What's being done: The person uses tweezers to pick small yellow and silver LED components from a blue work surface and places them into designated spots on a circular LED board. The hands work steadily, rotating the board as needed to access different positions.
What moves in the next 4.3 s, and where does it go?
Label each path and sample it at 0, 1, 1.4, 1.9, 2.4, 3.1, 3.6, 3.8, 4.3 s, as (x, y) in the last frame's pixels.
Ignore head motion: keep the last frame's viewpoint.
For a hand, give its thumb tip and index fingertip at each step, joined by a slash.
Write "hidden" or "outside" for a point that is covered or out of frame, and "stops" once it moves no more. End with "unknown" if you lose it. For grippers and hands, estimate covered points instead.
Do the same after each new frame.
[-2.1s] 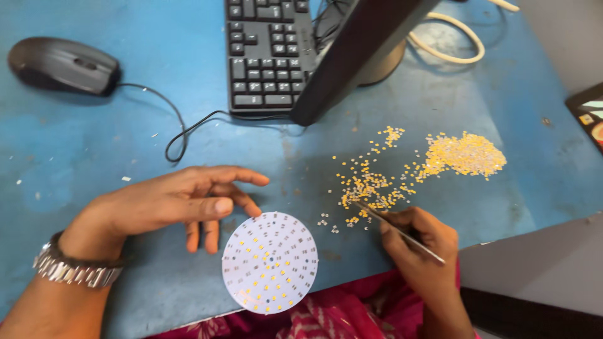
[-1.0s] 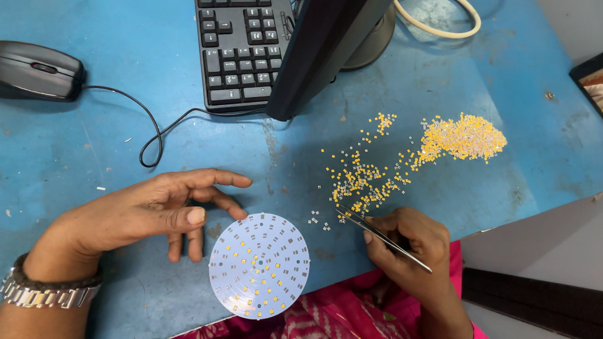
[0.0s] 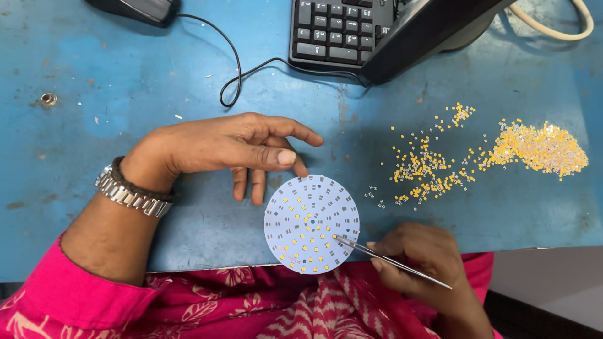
metal tweezers: (393, 263) (384, 277) (470, 224) (420, 246) (416, 238) (417, 234) (403, 265) (402, 264) (423, 242)
small yellow LED chip: hidden hidden hidden hidden (372, 192) (373, 190) (343, 238) (342, 238) hidden
left hand: (291, 159)/(322, 140) (288, 159)/(320, 141) (281, 166)/(314, 148) (279, 165)/(310, 149) (278, 166)/(310, 149) (280, 164)/(313, 148) (286, 159)/(317, 144) (286, 159)/(317, 144) (283, 164)/(317, 146)
right hand: (374, 260)/(383, 253) (366, 265)/(373, 260) (448, 200)/(455, 199) (403, 234)/(414, 233) (399, 226)/(409, 216) (403, 225)/(411, 219) (385, 268)/(398, 259) (384, 268)/(393, 256) (406, 236)/(417, 230)

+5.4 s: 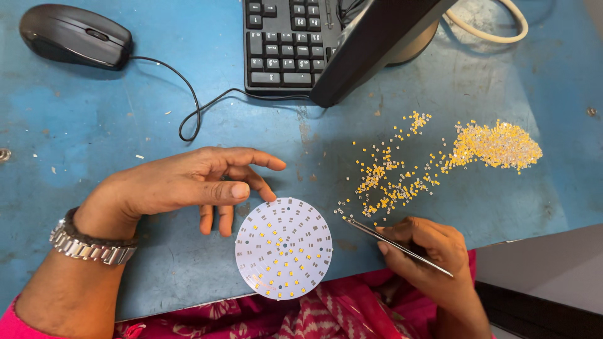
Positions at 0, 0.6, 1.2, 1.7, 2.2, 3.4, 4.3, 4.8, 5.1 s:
metal tweezers: (401, 248) (403, 235) (393, 240) (395, 239) (383, 286) (427, 262) (380, 296) stops
small yellow LED chip: hidden hidden (347, 202) (349, 200) (323, 254) hidden hidden hidden hidden
small yellow LED chip: hidden hidden hidden hidden hidden (370, 227) (318, 263) (317, 262) hidden
left hand: (248, 192)/(287, 167) (255, 190)/(289, 166) (247, 195)/(285, 166) (243, 195)/(280, 169) (251, 186)/(288, 161) (235, 194)/(276, 171) (248, 188)/(283, 165) stops
right hand: (380, 242)/(392, 236) (387, 223)/(394, 218) (378, 233)/(386, 222) (379, 229)/(388, 222) (365, 278)/(373, 271) (407, 256)/(417, 250) (363, 290)/(370, 281) (356, 290)/(359, 276) (358, 291)/(365, 282)

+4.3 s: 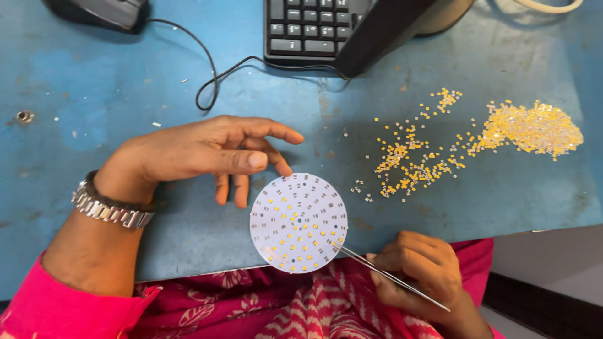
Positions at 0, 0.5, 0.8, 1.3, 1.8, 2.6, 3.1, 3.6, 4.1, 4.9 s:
metal tweezers: (392, 278) (387, 277) (390, 279) (374, 292) (368, 286) (430, 247) (420, 240) (424, 239) (389, 288) (448, 229)
small yellow LED chip: hidden hidden hidden hidden hidden hidden (375, 195) (377, 196) (337, 246) hidden
left hand: (265, 162)/(300, 141) (266, 162)/(301, 141) (265, 161)/(300, 141) (269, 158)/(302, 139) (273, 159)/(304, 139) (259, 166)/(297, 146) (256, 167)/(297, 143) (261, 162)/(299, 142) (267, 158)/(304, 134) (250, 166)/(288, 146)
right hand: (375, 271)/(383, 263) (368, 271)/(373, 257) (371, 272)/(379, 263) (359, 277)/(366, 271) (352, 274)/(362, 271) (413, 233)/(425, 232) (404, 231)/(414, 223) (407, 232)/(415, 229) (367, 276)/(379, 273) (438, 215)/(448, 219)

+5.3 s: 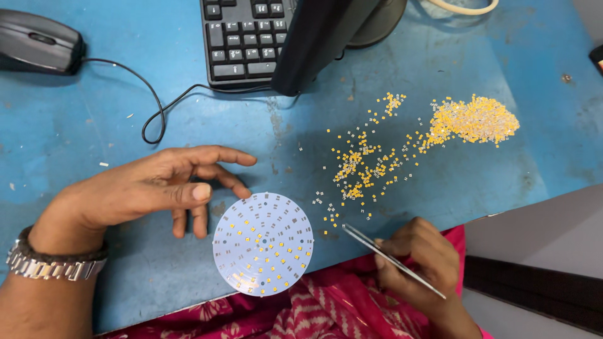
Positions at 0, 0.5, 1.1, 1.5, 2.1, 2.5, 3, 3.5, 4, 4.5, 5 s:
metal tweezers: (395, 262) (387, 261) (350, 305) (360, 301) (375, 272) (376, 273) (375, 288) (353, 312) (368, 293) (366, 292) (379, 289)
small yellow LED chip: (334, 225) (336, 225) (301, 258) hidden hidden hidden hidden hidden hidden hidden hidden
small yellow LED chip: (325, 233) (325, 233) (325, 233) (325, 233) (325, 233) (324, 232) (322, 248) (298, 272) hidden hidden hidden
left hand: (206, 192)/(250, 165) (210, 190)/(255, 163) (227, 178)/(262, 152) (222, 180)/(262, 152) (221, 183)/(263, 154) (221, 183)/(263, 154) (222, 181)/(264, 152) (224, 179)/(264, 151) stops
right hand: (376, 251)/(384, 242) (370, 252)/(378, 242) (334, 295)/(339, 284) (340, 287)/(346, 279) (360, 263)/(367, 254) (359, 263)/(367, 254) (354, 273)/(362, 270) (336, 300)/(343, 290) (348, 285)/(356, 274) (347, 284)/(353, 274) (358, 287)/(367, 272)

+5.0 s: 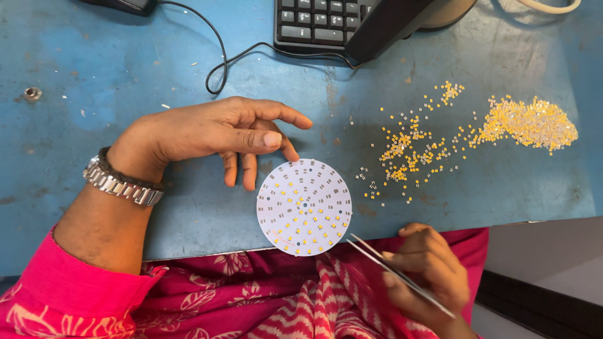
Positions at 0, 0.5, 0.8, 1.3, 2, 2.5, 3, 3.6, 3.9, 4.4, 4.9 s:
metal tweezers: (401, 277) (438, 255) (396, 270) (421, 258) (398, 249) (344, 253) (356, 257) (407, 245) (407, 245) (369, 232) (377, 211)
small yellow LED chip: hidden hidden hidden hidden (357, 202) (302, 208) hidden hidden hidden hidden hidden
small yellow LED chip: hidden hidden hidden hidden hidden hidden hidden (366, 199) (365, 200) (314, 210) (317, 209)
left hand: (277, 142)/(307, 126) (256, 127)/(290, 119) (266, 119)/(303, 112) (251, 123)/(288, 117) (240, 114)/(280, 112) (258, 117)/(289, 116) (254, 117)/(288, 117) (252, 123)/(286, 119) (253, 122)/(287, 119) (257, 119)/(289, 117) (278, 132)/(306, 126)
right hand: (380, 272)/(391, 259) (440, 257)/(427, 260) (405, 268)/(387, 264) (402, 250)/(410, 241) (379, 234)/(396, 239) (332, 243)/(341, 237) (342, 242)/(351, 235) (391, 234)/(405, 230) (390, 233)/(406, 231) (354, 233)/(359, 222) (365, 221)/(364, 210)

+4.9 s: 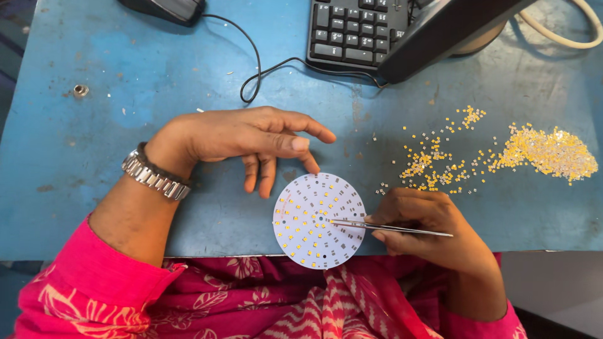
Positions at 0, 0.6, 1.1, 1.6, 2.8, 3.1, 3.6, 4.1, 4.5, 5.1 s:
metal tweezers: (391, 229) (390, 228) (457, 240) (438, 250) (399, 246) (396, 245) (392, 241) (389, 232) (391, 234) (481, 250)
small yellow LED chip: hidden hidden (394, 218) (394, 218) (338, 228) (336, 227) hidden hidden hidden hidden
left hand: (304, 145)/(327, 140) (306, 144)/(332, 141) (299, 146)/(326, 139) (283, 144)/(318, 139) (303, 148)/(327, 142) (304, 147)/(328, 142) (303, 148)/(328, 141) (306, 150)/(331, 141) (307, 151)/(333, 141) (292, 158)/(321, 148)
right hand: (378, 238)/(377, 226) (376, 235)/(372, 223) (438, 232)/(451, 234) (421, 243)/(437, 241) (384, 251)/(385, 238) (381, 250)/(383, 238) (376, 245)/(380, 234) (374, 240)/(374, 228) (379, 241)/(378, 228) (464, 221)/(471, 223)

